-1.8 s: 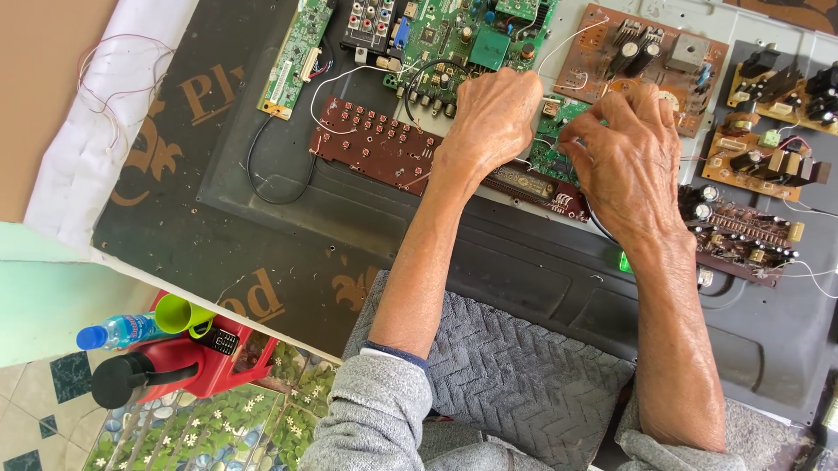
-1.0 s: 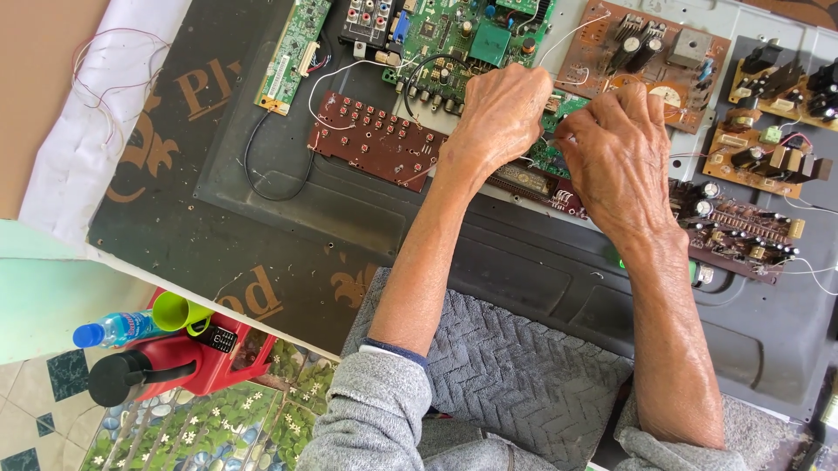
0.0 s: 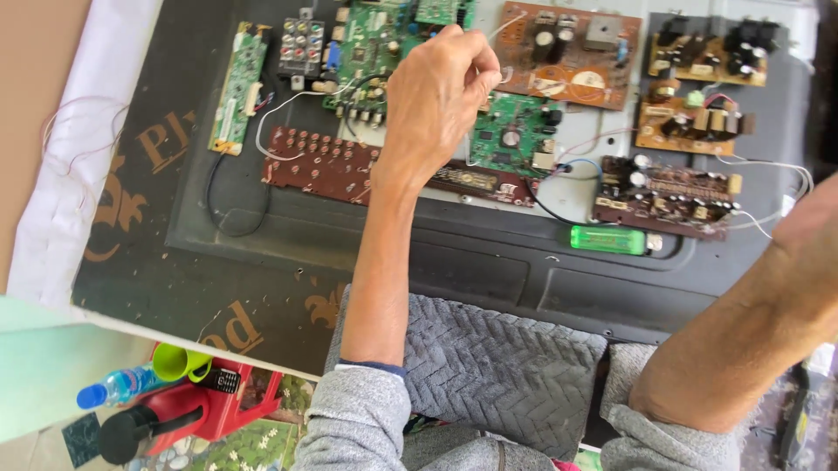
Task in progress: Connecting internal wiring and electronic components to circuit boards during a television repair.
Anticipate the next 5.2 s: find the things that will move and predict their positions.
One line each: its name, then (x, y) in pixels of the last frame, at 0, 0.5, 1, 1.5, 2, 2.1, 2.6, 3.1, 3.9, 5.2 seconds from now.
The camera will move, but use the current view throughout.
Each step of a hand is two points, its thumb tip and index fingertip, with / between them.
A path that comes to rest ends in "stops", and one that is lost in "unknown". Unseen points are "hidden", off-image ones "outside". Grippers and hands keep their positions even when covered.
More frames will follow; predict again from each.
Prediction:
green lighter: (614, 241) (647, 240) (639, 200) (626, 136) (610, 103) (597, 103) (591, 108) (589, 101) (576, 96) (592, 104)
small translucent glue stick stub: hidden hidden outside (703, 99) (712, 84) (707, 82) (688, 85) (687, 77) (694, 68) (635, 81)
short white wire: (503, 76) (459, 137) stops
left hand: (493, 78)/(494, 95) (616, 236)/(635, 235) (635, 266)/(634, 257) (713, 163)/(746, 110) (673, 117)/(640, 90) (661, 108)/(622, 122) (656, 100)/(589, 151) (648, 98)/(619, 116) (634, 84)/(580, 140) (640, 107)/(645, 112)
right hand: (793, 62)/(790, 60) outside outside (747, 102)/(764, 90) (739, 77)/(756, 66) (735, 75)/(756, 66) (711, 79)/(722, 71) (713, 72)/(724, 63) (704, 62)/(723, 59) (658, 77)/(659, 73)

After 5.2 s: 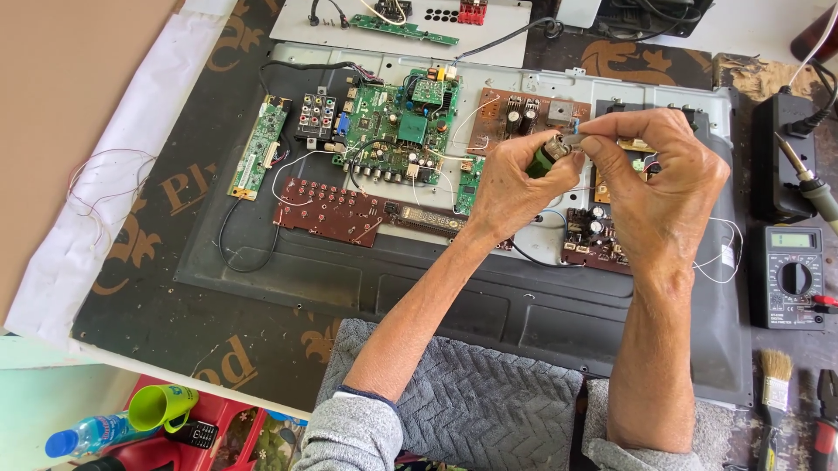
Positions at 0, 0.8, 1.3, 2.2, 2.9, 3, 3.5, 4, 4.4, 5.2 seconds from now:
green lighter: (547, 156) (551, 154) (553, 149) (626, 228) (555, 271) stops
small translucent glue stick stub: (572, 137) (571, 136) (575, 131) (710, 94) (671, 103) (658, 102) (609, 115) (566, 125) (552, 134) (536, 139)
short white wire: (446, 181) (446, 181) (446, 181) (446, 181) (446, 181) (446, 181) (437, 173) (421, 101) (432, 84) (490, 153)
left hand: (579, 157)/(584, 161) (568, 163)/(583, 159) (568, 162)/(576, 164) (618, 261)/(598, 257) (419, 138)/(418, 146) (416, 142)/(411, 164) (442, 143)/(443, 148) (440, 100)/(422, 55) (467, 104)/(430, 47) (487, 146)/(485, 144)
right hand: (588, 135)/(588, 132) (589, 130)/(590, 133) (587, 128)/(591, 128) (738, 102)/(748, 98) (678, 116)/(675, 106) (670, 118)/(663, 107) (616, 115)/(623, 108) (570, 121)/(585, 120) (557, 128)/(569, 121) (538, 138)/(534, 135)

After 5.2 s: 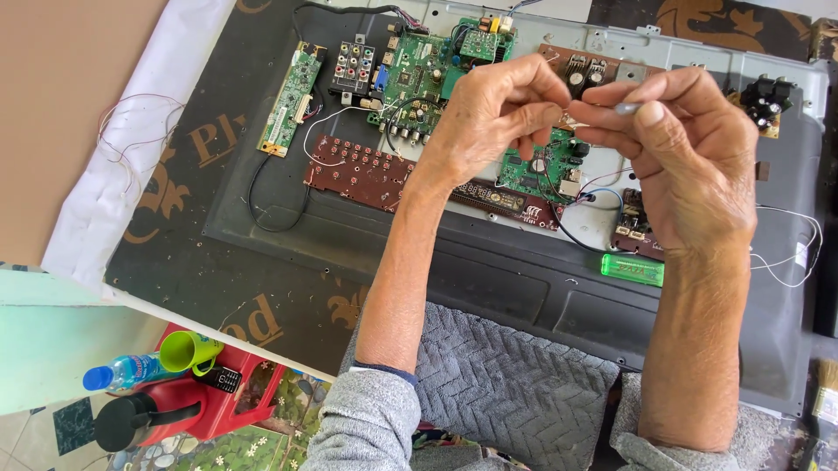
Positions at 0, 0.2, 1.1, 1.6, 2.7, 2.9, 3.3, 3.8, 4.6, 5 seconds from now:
small translucent glue stick stub: (627, 109) (572, 116) (520, 157) (517, 159) hidden hidden hidden hidden hidden hidden
short white wire: (571, 123) (478, 179) (491, 179) (493, 179) (495, 182) stops
left hand: (560, 114)/(559, 111) (497, 135)/(497, 138) (492, 158)/(501, 163) (494, 158)/(500, 163) (497, 159)/(492, 148) (496, 157)/(491, 150) (501, 155)/(492, 147) stops
right hand: (633, 107)/(624, 104) (578, 122)/(580, 112) (528, 158)/(533, 155) (528, 161)/(534, 157) (522, 162)/(523, 159) (526, 164)/(522, 159) (526, 160)/(522, 161) (529, 163)/(518, 161) (543, 174)/(518, 155) (542, 173)/(517, 154)

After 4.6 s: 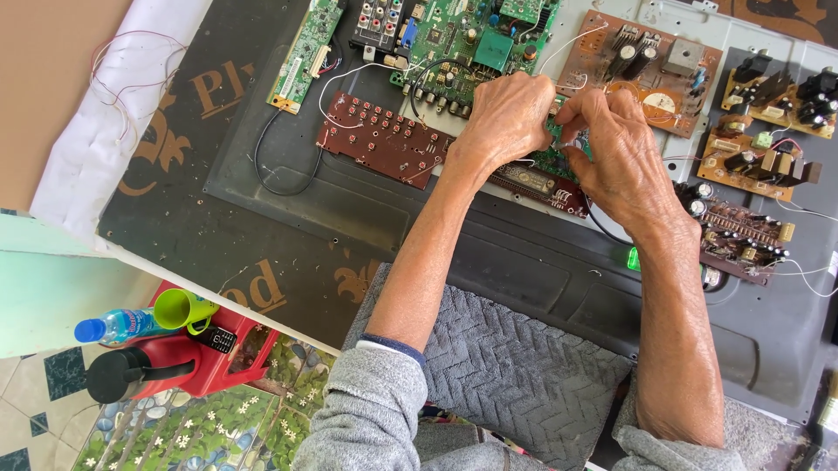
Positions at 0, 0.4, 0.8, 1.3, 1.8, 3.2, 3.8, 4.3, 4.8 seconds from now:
right hand: (587, 155)/(564, 130) (586, 153)/(564, 129) (582, 157)/(565, 129) (576, 153)/(563, 127) (578, 155)/(567, 130) (564, 143)/(563, 137) (572, 143)/(564, 141) (562, 141)/(562, 136) (563, 144)/(564, 140)

